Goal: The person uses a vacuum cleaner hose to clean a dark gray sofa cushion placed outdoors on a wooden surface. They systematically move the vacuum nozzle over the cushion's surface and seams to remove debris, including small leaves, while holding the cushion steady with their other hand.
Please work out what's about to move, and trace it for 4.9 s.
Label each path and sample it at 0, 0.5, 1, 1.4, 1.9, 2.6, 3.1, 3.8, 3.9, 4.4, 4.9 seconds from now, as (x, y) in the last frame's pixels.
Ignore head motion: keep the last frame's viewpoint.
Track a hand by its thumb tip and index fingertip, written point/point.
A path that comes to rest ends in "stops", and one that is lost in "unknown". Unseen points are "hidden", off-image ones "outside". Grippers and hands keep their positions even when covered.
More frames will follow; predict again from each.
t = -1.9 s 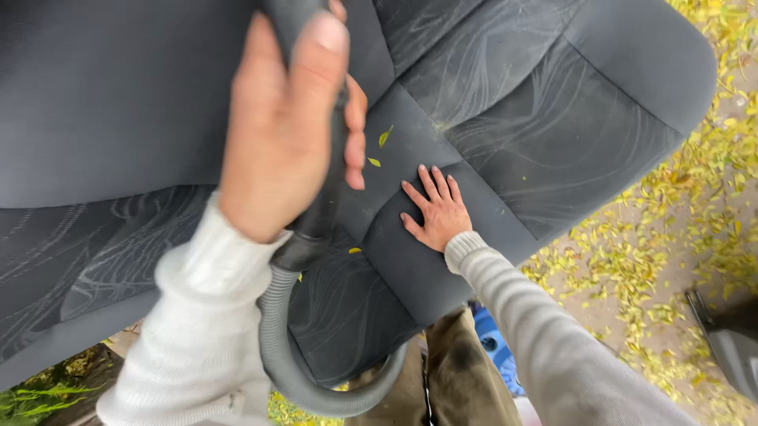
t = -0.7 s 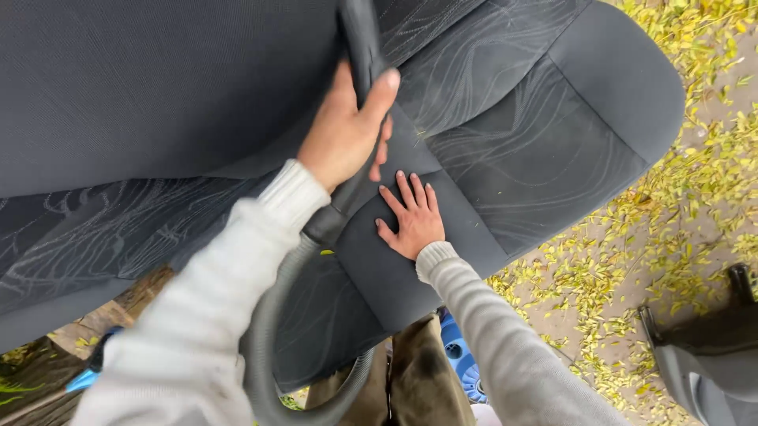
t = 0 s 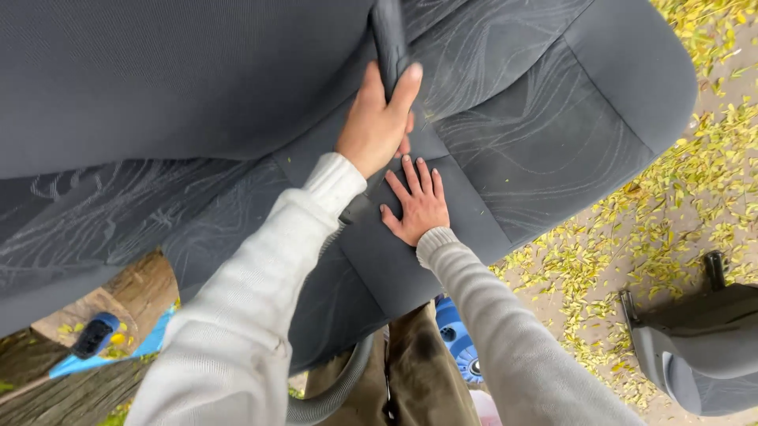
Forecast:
vacuum hose with black nozzle: (392, 53) (372, 23) (367, 57) (355, 66) (294, 54) (268, 56) (337, 80) (305, 81) (249, 74) (298, 116) (208, 111)
left hand: (423, 60)/(409, 75) (409, 56)/(397, 58) (386, 70)/(380, 62) (379, 92)/(371, 103) (306, 78)/(332, 70) (287, 86)/(306, 74) (357, 102)/(353, 106) (325, 123)/(326, 128) (282, 95)/(292, 77) (310, 134)/(315, 131) (249, 134)/(265, 118)

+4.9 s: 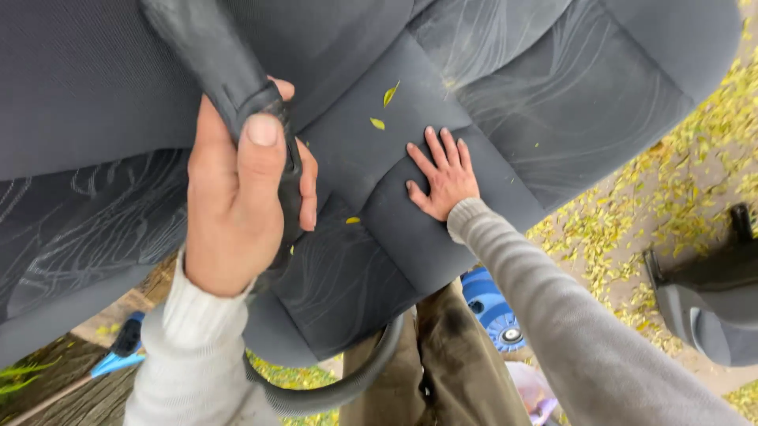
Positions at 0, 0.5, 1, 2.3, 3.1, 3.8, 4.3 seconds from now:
vacuum hose with black nozzle: (246, 97) (308, 119) (222, 134) (166, 196) (216, 177) (252, 159) (283, 149)
left hand: (294, 119)/(303, 100) (325, 133)/(321, 134) (268, 155)/(280, 137) (213, 206)/(227, 185) (219, 191)/(228, 182) (255, 175)/(263, 169) (297, 167)/(293, 172)

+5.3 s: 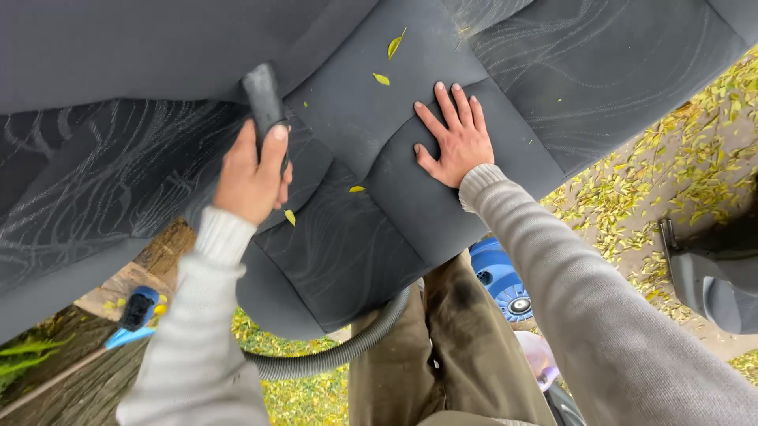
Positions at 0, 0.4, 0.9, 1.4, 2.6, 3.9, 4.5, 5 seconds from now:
vacuum hose with black nozzle: (269, 112) (251, 117) (204, 127) (234, 132) (183, 140) (179, 141) (145, 190) (229, 127)
left hand: (283, 135)/(282, 143) (277, 140)/(284, 140) (212, 148)/(226, 143) (246, 152)/(253, 153) (186, 162)/(187, 132) (189, 164)/(196, 135) (108, 178)/(132, 140) (235, 149)/(247, 126)

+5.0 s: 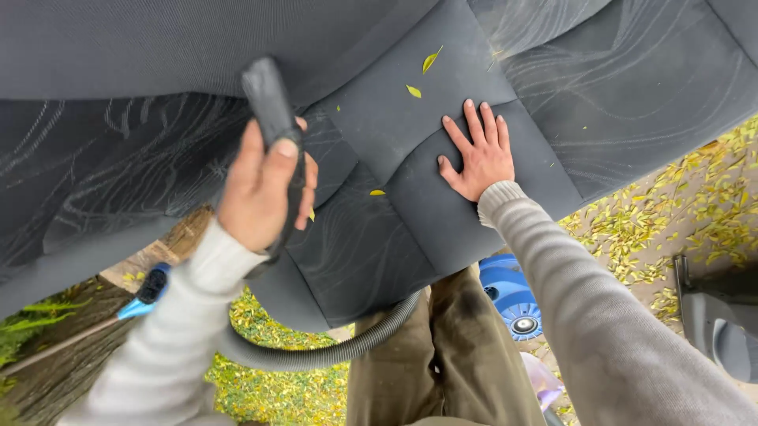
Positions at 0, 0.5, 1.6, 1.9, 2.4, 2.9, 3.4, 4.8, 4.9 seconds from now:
vacuum hose with black nozzle: (282, 130) (200, 173) (282, 171) (314, 160) (291, 132) (368, 139) (300, 107) (413, 50) (461, 62)
left hand: (286, 151)/(297, 130) (151, 129)/(178, 90) (270, 115)/(288, 83) (297, 101)/(308, 73) (226, 48)/(261, 23) (357, 87)/(364, 72) (297, 18)/outside outside outside
right hand: (440, 160)/(447, 119) (441, 161)/(446, 119) (436, 163)/(441, 120) (433, 166)/(439, 124) (432, 167)/(438, 125) stops

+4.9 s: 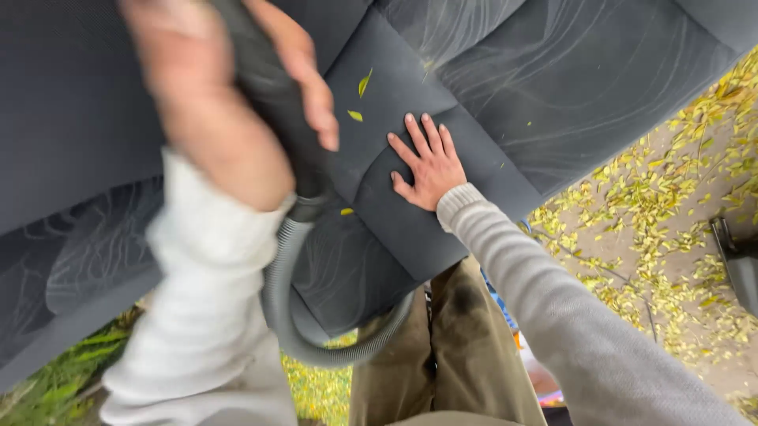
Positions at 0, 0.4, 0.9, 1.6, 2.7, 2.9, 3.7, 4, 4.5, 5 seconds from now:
vacuum hose with black nozzle: (284, 118) (336, 114) (331, 100) (364, 97) (378, 114) (376, 120) (316, 58) (286, 83) (339, 179) (301, 154)
left hand: (224, 13)/(267, 6) outside outside outside (315, 19)/(322, 11) (328, 26)/(333, 21) (324, 59)/(318, 41) (305, 77)/(302, 67) (331, 68)/(333, 63) (263, 110)/(293, 98)

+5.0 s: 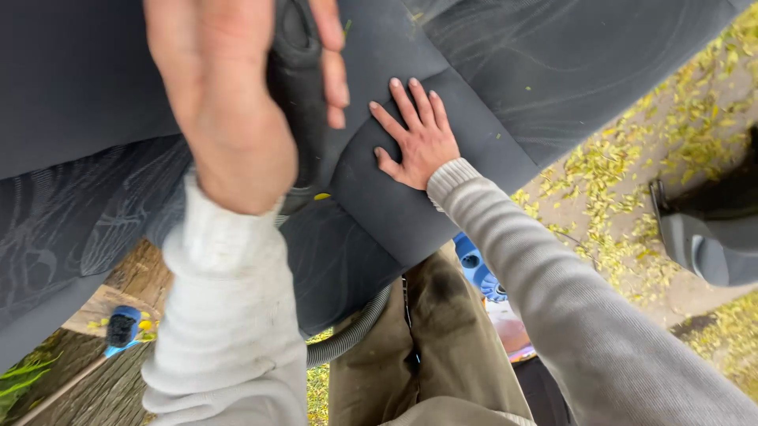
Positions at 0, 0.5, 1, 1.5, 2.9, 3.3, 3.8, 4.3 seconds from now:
vacuum hose with black nozzle: (301, 101) (329, 88) (324, 96) (352, 336) (358, 328) (235, 129) (300, 366) (327, 349)
left hand: (249, 22)/(290, 14) (310, 18)/outside (303, 29)/(314, 30) (344, 1)/(359, 37) (342, 67)/(333, 81) (258, 125)/(246, 120) (255, 122)/(266, 142) (295, 118)/(296, 130)

